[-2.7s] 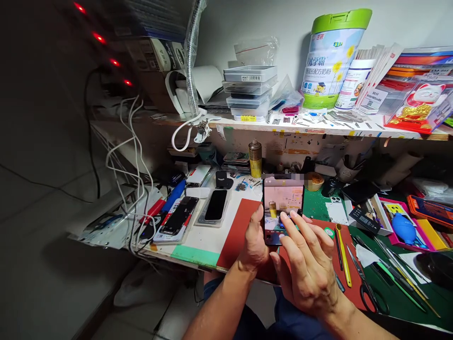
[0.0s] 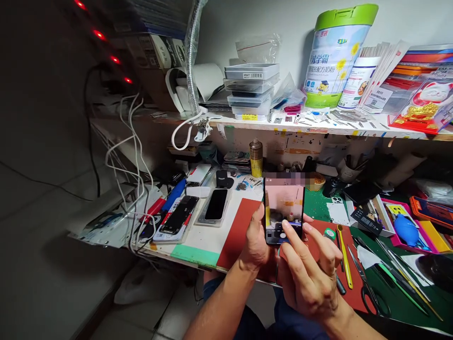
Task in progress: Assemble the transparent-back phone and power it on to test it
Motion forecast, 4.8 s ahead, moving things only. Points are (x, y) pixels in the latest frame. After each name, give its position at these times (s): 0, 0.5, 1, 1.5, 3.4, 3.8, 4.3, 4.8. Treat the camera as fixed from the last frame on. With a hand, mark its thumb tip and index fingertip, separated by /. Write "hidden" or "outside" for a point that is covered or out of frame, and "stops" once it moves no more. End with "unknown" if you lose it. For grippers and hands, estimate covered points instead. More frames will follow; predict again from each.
left hand: (264, 203)/(295, 208) (265, 200)/(302, 213) (265, 201)/(300, 213) (266, 202)/(295, 201) (268, 201)/(289, 195) (269, 202)/(295, 202) (269, 201)/(305, 211) (270, 200)/(306, 210)
right hand: (284, 258)/(279, 246) (285, 263)/(281, 254) (284, 268)/(281, 258) (284, 256)/(282, 246) (286, 254)/(279, 237) (298, 253)/(295, 241) (301, 273)/(293, 266) (297, 273)/(290, 262)

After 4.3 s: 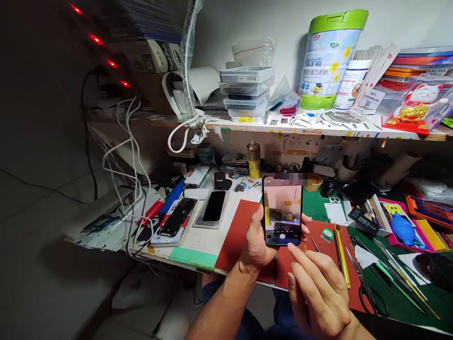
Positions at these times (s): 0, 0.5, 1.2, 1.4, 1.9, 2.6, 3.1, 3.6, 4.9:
right hand: (296, 273)/(288, 267) (293, 273)/(286, 263) (293, 277)/(285, 267) (293, 276)/(286, 266) (295, 274)/(286, 266) (289, 274)/(282, 262) (285, 274)/(278, 259) (286, 275)/(279, 262) (282, 276)/(278, 260)

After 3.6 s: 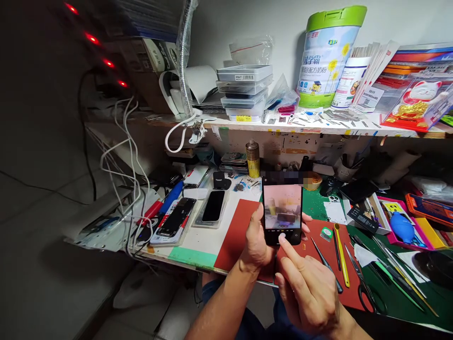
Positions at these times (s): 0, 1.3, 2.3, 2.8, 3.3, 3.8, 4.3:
left hand: (262, 202)/(300, 212) (264, 202)/(302, 212) (267, 202)/(302, 208) (268, 204)/(301, 211) (266, 205)/(286, 197) (267, 204)/(286, 201) (267, 205)/(303, 211)
right hand: (285, 274)/(277, 261) (280, 275)/(276, 260) (298, 261)/(294, 250) (289, 260)/(284, 245) (282, 259)/(268, 238) (287, 245)/(290, 231) (298, 267)/(295, 259)

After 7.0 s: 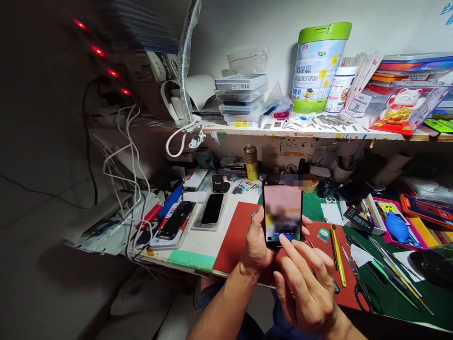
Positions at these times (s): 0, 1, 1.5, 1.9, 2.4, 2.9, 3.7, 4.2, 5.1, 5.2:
left hand: (264, 205)/(300, 217) (265, 206)/(292, 202) (264, 205)/(296, 207) (264, 205)/(295, 207) (266, 206)/(290, 200) (264, 204)/(289, 200) (264, 206)/(289, 201) (266, 205)/(298, 211) (266, 206)/(294, 206) (266, 207)/(289, 202)
right hand: (282, 272)/(278, 260) (280, 259)/(269, 242) (280, 263)/(274, 250) (285, 257)/(280, 241) (285, 259)/(271, 243) (286, 258)/(284, 245) (283, 250)/(284, 234) (292, 267)/(288, 256) (279, 253)/(280, 238) (279, 250)/(280, 235)

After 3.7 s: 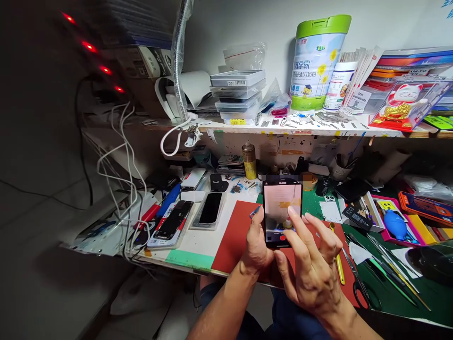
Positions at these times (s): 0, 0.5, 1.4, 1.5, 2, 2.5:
black smartphone with lit screen: (282, 212) (281, 211) (284, 212) (285, 212) (283, 220) (294, 267)
left hand: (262, 205)/(287, 201) (264, 205)/(297, 210) (264, 206)/(292, 206) (264, 206)/(288, 202) (267, 214)/(301, 220) (273, 255)/(298, 245)
right hand: (282, 250)/(282, 234) (291, 267)/(286, 257) (278, 253)/(278, 238) (277, 250)/(279, 235) (304, 261)/(314, 249) (317, 268)/(305, 243)

